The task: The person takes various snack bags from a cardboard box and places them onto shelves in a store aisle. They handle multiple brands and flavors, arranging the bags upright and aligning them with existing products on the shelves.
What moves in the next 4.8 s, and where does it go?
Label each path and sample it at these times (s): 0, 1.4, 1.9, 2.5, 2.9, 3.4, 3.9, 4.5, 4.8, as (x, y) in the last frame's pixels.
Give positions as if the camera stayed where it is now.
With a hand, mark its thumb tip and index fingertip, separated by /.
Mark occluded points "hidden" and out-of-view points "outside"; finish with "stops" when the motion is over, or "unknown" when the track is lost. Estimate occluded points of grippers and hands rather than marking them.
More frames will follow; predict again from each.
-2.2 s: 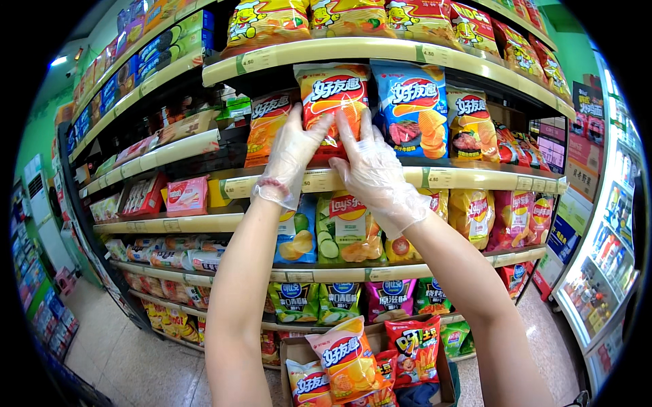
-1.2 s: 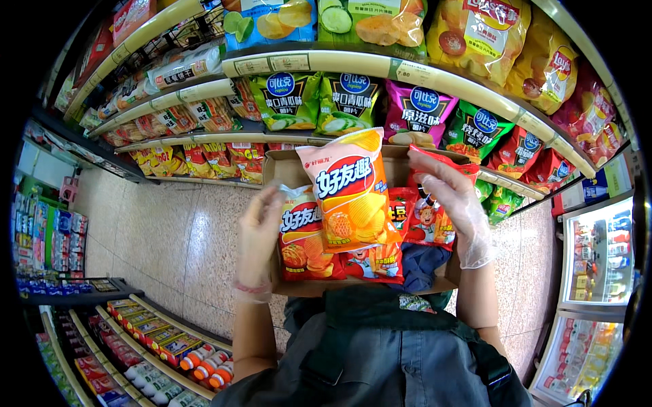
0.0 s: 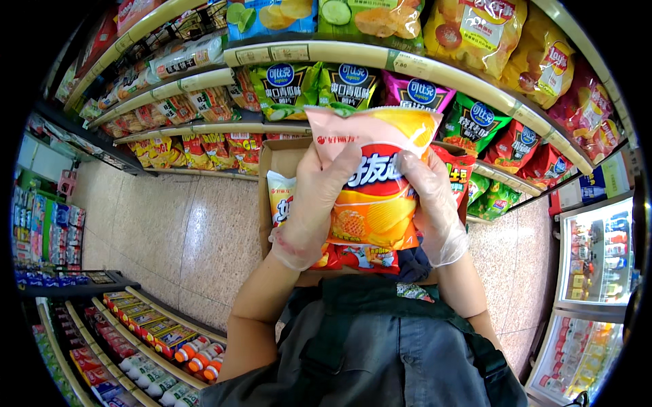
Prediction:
red and white Haoyouqu chip bag: hidden hidden hidden hidden hidden hidden hidden (434, 98) (448, 195)
left hand: (359, 146)/(358, 128) outside unknown

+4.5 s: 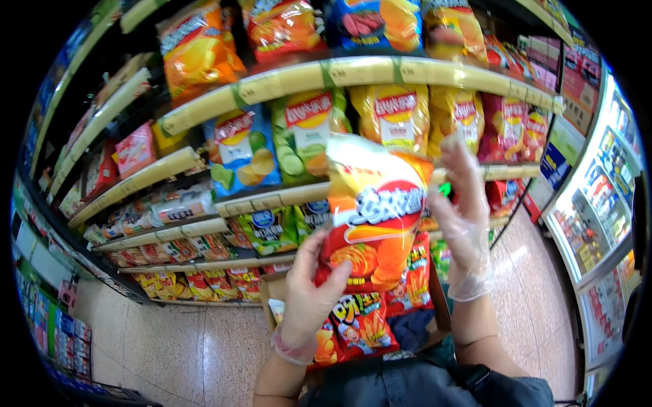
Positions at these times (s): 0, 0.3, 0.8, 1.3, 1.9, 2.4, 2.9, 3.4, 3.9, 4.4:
red and white Haoyouqu chip bag: (375, 216) (410, 277) (441, 274) (464, 283) (463, 281) (464, 281) (465, 272) (444, 251) (488, 175) (511, 56)
left hand: (347, 264)/(324, 229) (388, 305)/(379, 268) (411, 331)/(421, 301) (422, 317)/(429, 329) (440, 337)/(439, 345) (436, 337)/(433, 345) (422, 327)/(422, 327) (443, 283)/(423, 244) (488, 202)/(475, 180) (508, 90)/(508, 51)
right hand: (425, 190)/(458, 138) (430, 219)/(419, 218) (484, 216)/(467, 221) (481, 262)/(467, 268) (473, 287)/(458, 295) (474, 284)/(459, 292) (481, 219)/(468, 224) (449, 202)/(446, 193) (504, 222)/(521, 187) (535, 79)/(530, 68)

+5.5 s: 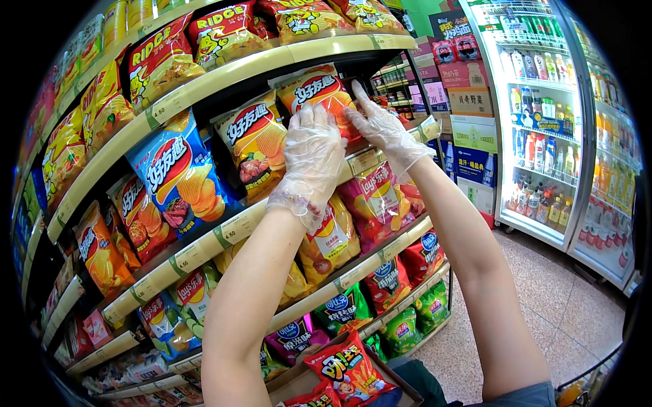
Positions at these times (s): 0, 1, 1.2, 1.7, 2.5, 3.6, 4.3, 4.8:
red and white Haoyouqu chip bag: (321, 105) hidden hidden hidden hidden hidden (305, 116) (305, 116)
red and white Haoyouqu chip bag: outside outside outside outside outside outside (297, 397) (290, 399)
left hand: (342, 140)/(329, 112) outside outside outside (241, 401)/(252, 403) (234, 393)/(248, 395) (262, 392)/(244, 379) outside/(310, 399)
right hand: (347, 111)/(352, 87) (371, 383)/(363, 375) outside outside/(320, 404) outside outside/(314, 405) (323, 399)/(326, 385) (321, 406)/(334, 378)

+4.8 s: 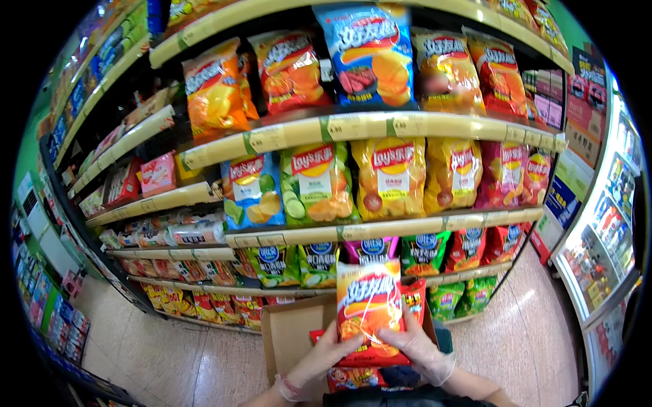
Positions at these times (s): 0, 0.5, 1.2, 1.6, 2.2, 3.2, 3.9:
red and white Haoyouqu chip bag: (371, 311) (375, 338) (379, 344) (382, 338) (388, 337) (329, 225) (272, 70)
left hand: (361, 335)/(361, 321) (371, 355)/(371, 353) (377, 373)/(372, 359) (377, 373)/(369, 350) (377, 379)/(367, 344) (328, 269)/(306, 218) (267, 56)/(267, 64)
right hand: (379, 331)/(392, 310) (382, 346)/(392, 335) (381, 369)/(379, 354) (381, 373)/(382, 351) (385, 376)/(390, 341) (349, 284)/(346, 234) (312, 88)/(314, 51)

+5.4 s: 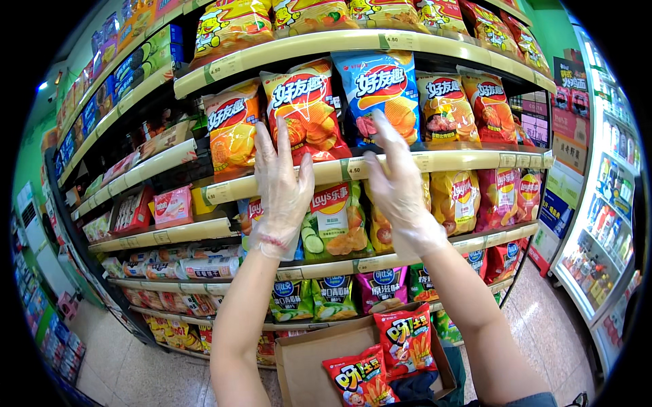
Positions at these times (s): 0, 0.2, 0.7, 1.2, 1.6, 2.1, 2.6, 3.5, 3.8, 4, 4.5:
red and white Haoyouqu chip bag: (304, 114) (303, 112) (304, 106) (303, 110) (298, 111) (302, 110) (307, 106) (318, 116) stops
red Ya! Tudou potato stick bag: (405, 341) (405, 341) (405, 341) (405, 341) (405, 341) (405, 341) (405, 341) (405, 341) (405, 341) (405, 341) (432, 340)
open cardboard box: (364, 364) (364, 364) (364, 364) (364, 364) (364, 364) (364, 364) (364, 364) (364, 364) (387, 366) (387, 367) (407, 358)
left hand: (307, 156)/(282, 118) (315, 158)/(297, 119) (299, 124)/(271, 103) (279, 92)/(274, 106) (274, 78)/(277, 92) (277, 78)/(276, 90) (309, 123)/(291, 89) (432, 238)/(444, 211) (393, 318)/(393, 306) (385, 326)/(384, 312) (389, 319)/(395, 311)
right hand: (371, 157)/(378, 116) (405, 169)/(413, 133) (317, 128)/(336, 95) (306, 101)/(326, 96) (308, 81)/(317, 88) (316, 85)/(321, 92) (326, 150)/(340, 115) (513, 169)/(511, 160) (510, 208)/(507, 203) (494, 248)/(488, 243) (459, 318)/(463, 326)

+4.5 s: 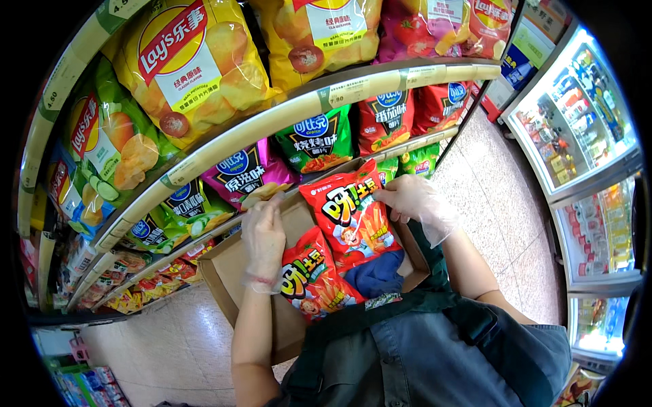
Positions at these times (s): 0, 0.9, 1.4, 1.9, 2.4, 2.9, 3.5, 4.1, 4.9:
red Ya! Tudou potato stick bag: (351, 215) (415, 192) (428, 166) (436, 151) (455, 139) (457, 62) hidden hidden hidden
open cardboard box: (314, 263) (427, 241) (565, 207) stops
left hand: (277, 210)/(280, 197) (378, 188)/(379, 177) (435, 154)/(412, 139) (456, 117)/(459, 120) (504, 141)/(474, 109) (535, 86)/(492, 41) unknown
right hand: (378, 196)/(387, 204) (448, 173)/(443, 176) (478, 149)/(479, 156) (497, 132)/(482, 109) (522, 103)/(507, 95) (541, 105)/(517, 68) unknown

